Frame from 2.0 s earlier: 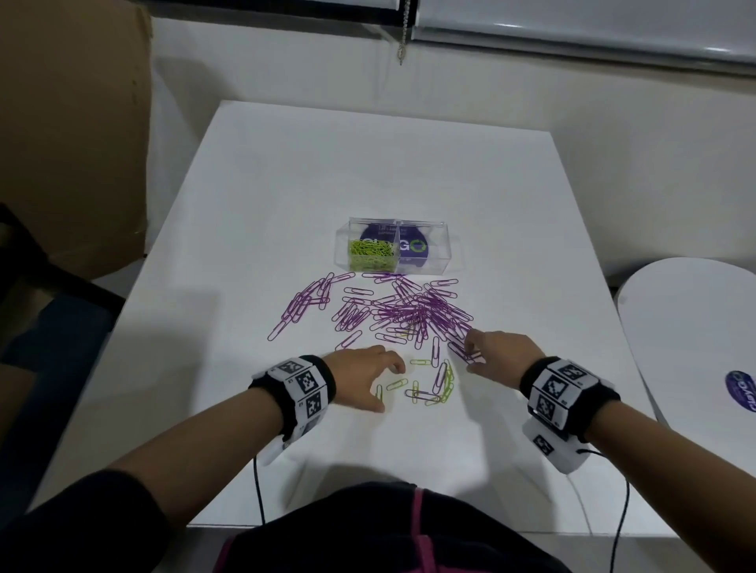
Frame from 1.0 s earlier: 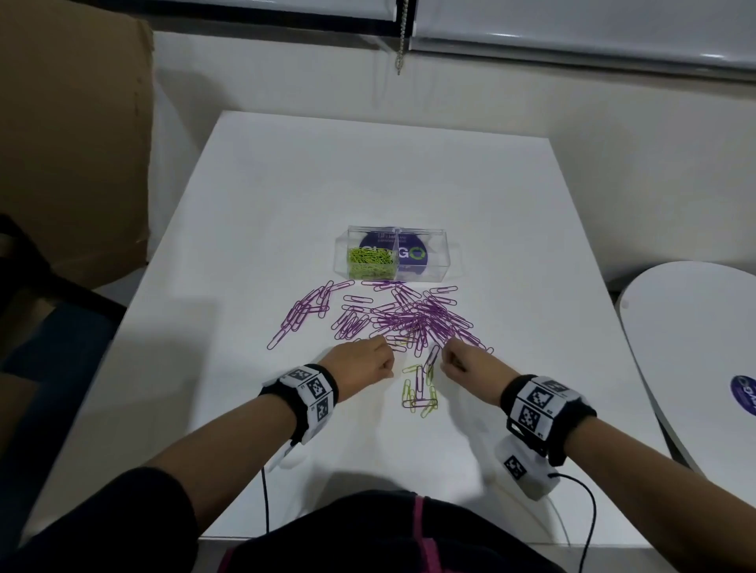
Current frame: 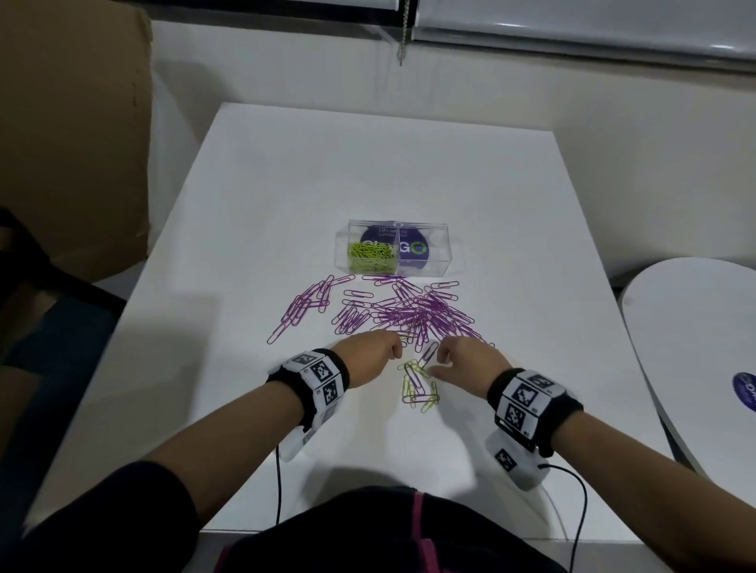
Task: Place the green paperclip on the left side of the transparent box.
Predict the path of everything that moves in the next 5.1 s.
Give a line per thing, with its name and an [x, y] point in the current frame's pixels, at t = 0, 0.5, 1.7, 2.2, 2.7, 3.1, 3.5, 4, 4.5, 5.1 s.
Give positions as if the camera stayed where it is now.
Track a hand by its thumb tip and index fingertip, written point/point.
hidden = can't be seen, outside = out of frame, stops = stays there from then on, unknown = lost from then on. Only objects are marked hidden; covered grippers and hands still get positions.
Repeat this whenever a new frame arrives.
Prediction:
green paperclip: hidden hidden [416, 392] [416, 392] [416, 392] [416, 392] [416, 392] [416, 376] hidden hidden
left hand: [378, 350]/[397, 352] [412, 368]/[412, 364] [402, 361]/[394, 358] [381, 335]/[384, 348] [354, 348]/[370, 357] [375, 373]/[368, 363] [379, 356]/[372, 362] [410, 382]/[422, 370] [388, 340]/[392, 346] [407, 333]/[399, 326]
right hand: [427, 365]/[441, 362] [440, 368]/[443, 371] [436, 360]/[444, 364] [440, 351]/[437, 362] [422, 364]/[423, 368] [429, 374]/[437, 379] [428, 377]/[432, 376] [427, 358]/[421, 351] [432, 324]/[414, 310] [435, 320]/[437, 317]

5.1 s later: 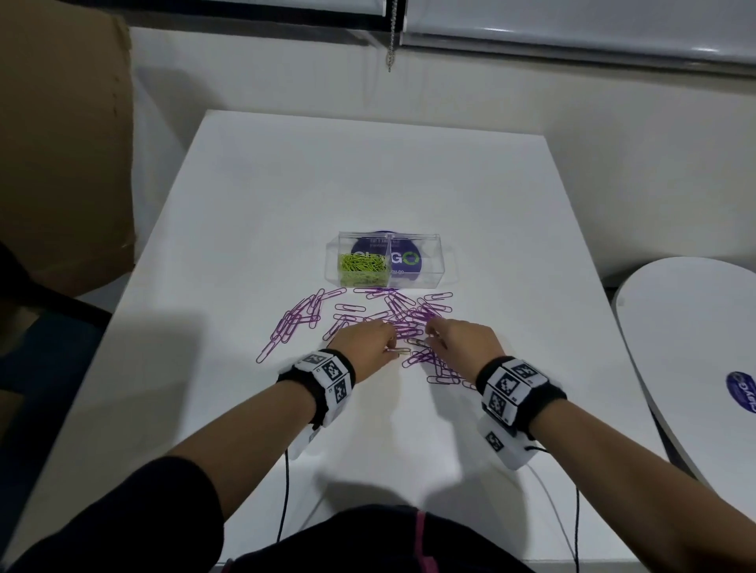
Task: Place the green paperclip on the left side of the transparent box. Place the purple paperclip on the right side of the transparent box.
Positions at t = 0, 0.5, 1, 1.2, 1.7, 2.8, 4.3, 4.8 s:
purple paperclip: hidden hidden [439, 395] [439, 395] [439, 395] [439, 395] [439, 395] [465, 405]
left hand: [400, 348]/[392, 340] [372, 329]/[379, 319] [397, 350]/[390, 347] [377, 343]/[371, 351] [314, 315]/[321, 324] [376, 242]/[381, 240] [354, 383]/[354, 333] [342, 363]/[343, 306]
right hand: [429, 334]/[431, 330] [431, 331]/[434, 332] [439, 337]/[441, 340] [442, 332]/[446, 332] [409, 345]/[412, 347] [444, 296]/[441, 288] [440, 415]/[459, 393] [469, 400]/[471, 379]

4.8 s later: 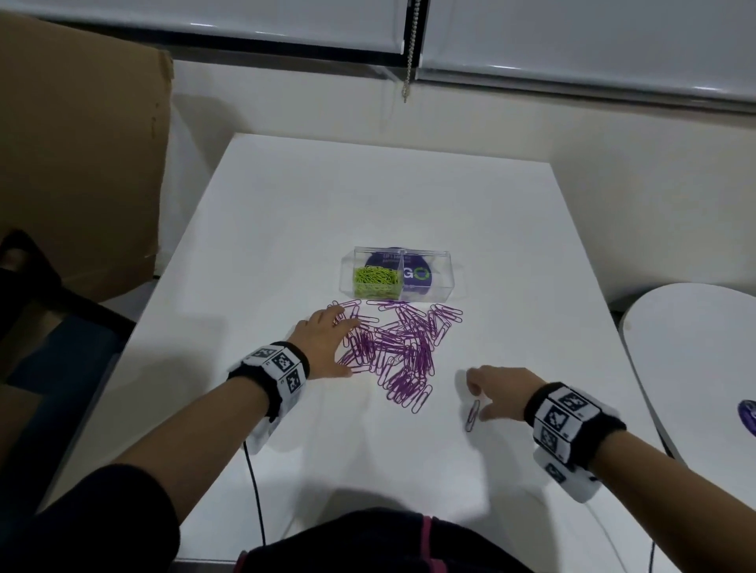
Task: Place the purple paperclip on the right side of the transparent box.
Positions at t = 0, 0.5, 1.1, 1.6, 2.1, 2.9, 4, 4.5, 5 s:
purple paperclip: [472, 415] [440, 402] hidden hidden hidden hidden hidden hidden hidden
bunch of purple paperclips: hidden hidden hidden [370, 326] [363, 315] [349, 301] [447, 265] hidden hidden
bunch of purple paperclips: hidden hidden hidden [414, 328] [413, 323] [434, 297] hidden hidden hidden
left hand: [354, 370]/[356, 316] [368, 345]/[355, 296] [386, 348]/[378, 304] [368, 329]/[372, 308] [357, 320]/[368, 312] [357, 306]/[354, 310] [441, 267]/[444, 264] [374, 344]/[376, 315] [350, 376]/[324, 329]
right hand: [477, 411]/[479, 390] [442, 327]/[453, 297] [404, 340]/[419, 317] [409, 336]/[416, 317] [411, 329]/[414, 322] [442, 299]/[427, 305] [438, 362]/[429, 344] [410, 393]/[411, 333] [432, 401]/[426, 354]

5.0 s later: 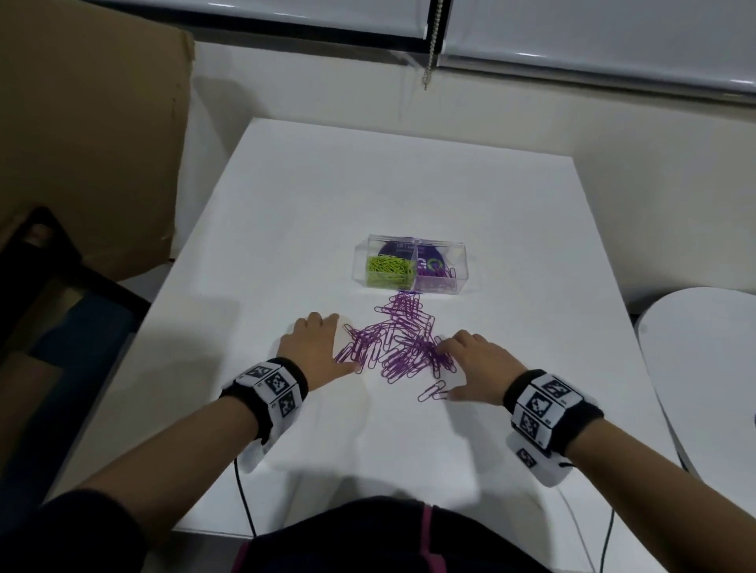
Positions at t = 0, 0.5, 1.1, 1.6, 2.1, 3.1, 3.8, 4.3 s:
bunch of purple paperclips: hidden hidden [380, 333] [363, 326] [357, 310] hidden hidden hidden
bunch of purple paperclips: hidden hidden [422, 337] [430, 327] hidden hidden hidden [429, 250]
left hand: [360, 363]/[336, 315] [380, 363]/[350, 312] [373, 338]/[376, 315] [364, 332]/[368, 324] [347, 316]/[362, 322] [339, 327]/[349, 326] [364, 342]/[354, 337] [376, 258]/[366, 259]
right hand: [441, 392]/[437, 345] [419, 377]/[442, 328] [418, 348]/[429, 331] [430, 329]/[431, 326] [429, 309]/[444, 328] [438, 339]/[445, 339] [442, 315]/[450, 318] [432, 255]/[433, 252]

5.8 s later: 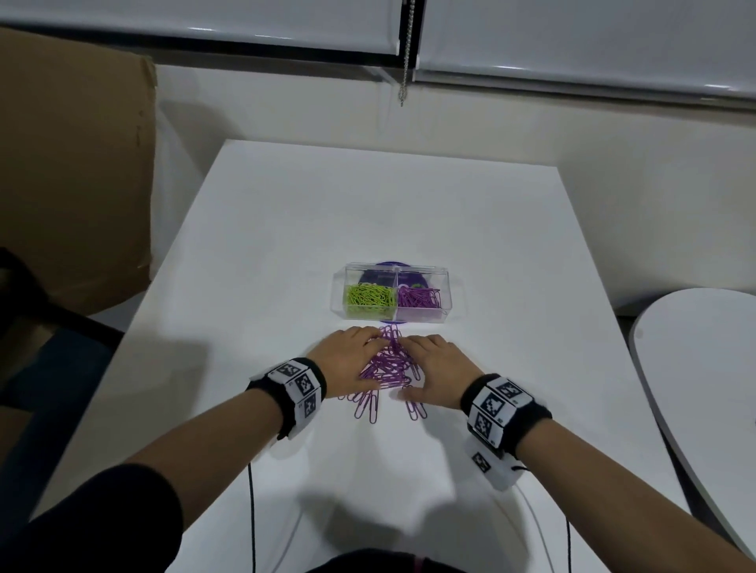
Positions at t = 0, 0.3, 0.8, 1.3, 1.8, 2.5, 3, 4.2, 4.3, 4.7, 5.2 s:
bunch of purple paperclips: hidden hidden [396, 362] [395, 359] [398, 348] [414, 319] [434, 340] [441, 362] [438, 361] [435, 366] [428, 263]
bunch of purple paperclips: hidden hidden hidden hidden hidden [336, 381] [336, 381] [358, 382] [359, 381] [359, 376] [344, 324]
left hand: [384, 382]/[389, 333] [387, 387]/[385, 331] [382, 384]/[385, 333] [369, 355]/[375, 347] [361, 345]/[375, 338] [364, 328]/[352, 345] [325, 337]/[295, 324] [348, 385]/[342, 374] [344, 385]/[342, 376] [344, 378]/[341, 369] [335, 327]/[328, 328]
right hand: [392, 389]/[395, 333] [403, 399]/[407, 337] [400, 391]/[398, 326] [399, 371]/[398, 331] [400, 353]/[402, 340] [420, 329]/[417, 329] [422, 344]/[436, 350] [442, 367]/[447, 376] [433, 366]/[447, 378] [433, 368]/[443, 380] [426, 264]/[431, 264]

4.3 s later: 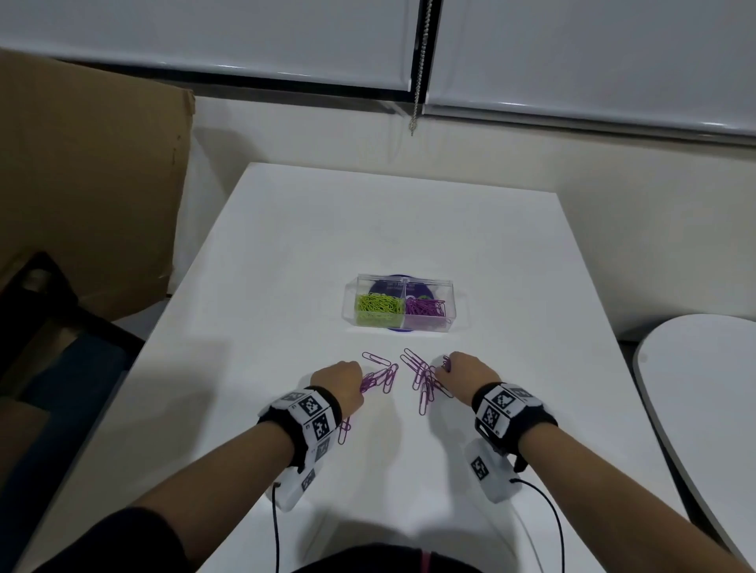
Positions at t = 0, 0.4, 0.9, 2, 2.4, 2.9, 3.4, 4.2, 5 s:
bunch of purple paperclips: [443, 365] [439, 370] [435, 273] hidden hidden hidden hidden hidden hidden
bunch of purple paperclips: [367, 382] [367, 377] [356, 327] [434, 297] hidden hidden hidden hidden hidden
purple paperclip: hidden hidden [343, 426] [343, 426] [343, 426] [343, 426] [343, 426] [344, 391] hidden
purple paperclip: hidden hidden [329, 400] [329, 400] [333, 399] [341, 394] [345, 366] hidden hidden
left hand: [353, 386]/[351, 379] [354, 379]/[351, 372] [347, 330]/[339, 332] [430, 306]/[430, 307] [343, 425]/[357, 371] [336, 389]/[337, 386] [339, 365]/[339, 375] [342, 388]/[334, 391] [376, 392]/[372, 348]
right hand: [438, 371]/[451, 381] [438, 373]/[447, 383] [433, 274]/[437, 275] [423, 381]/[446, 364] [414, 381]/[428, 360] [426, 378]/[423, 370] [432, 355]/[430, 362] [439, 363]/[423, 360] [396, 374]/[406, 360]

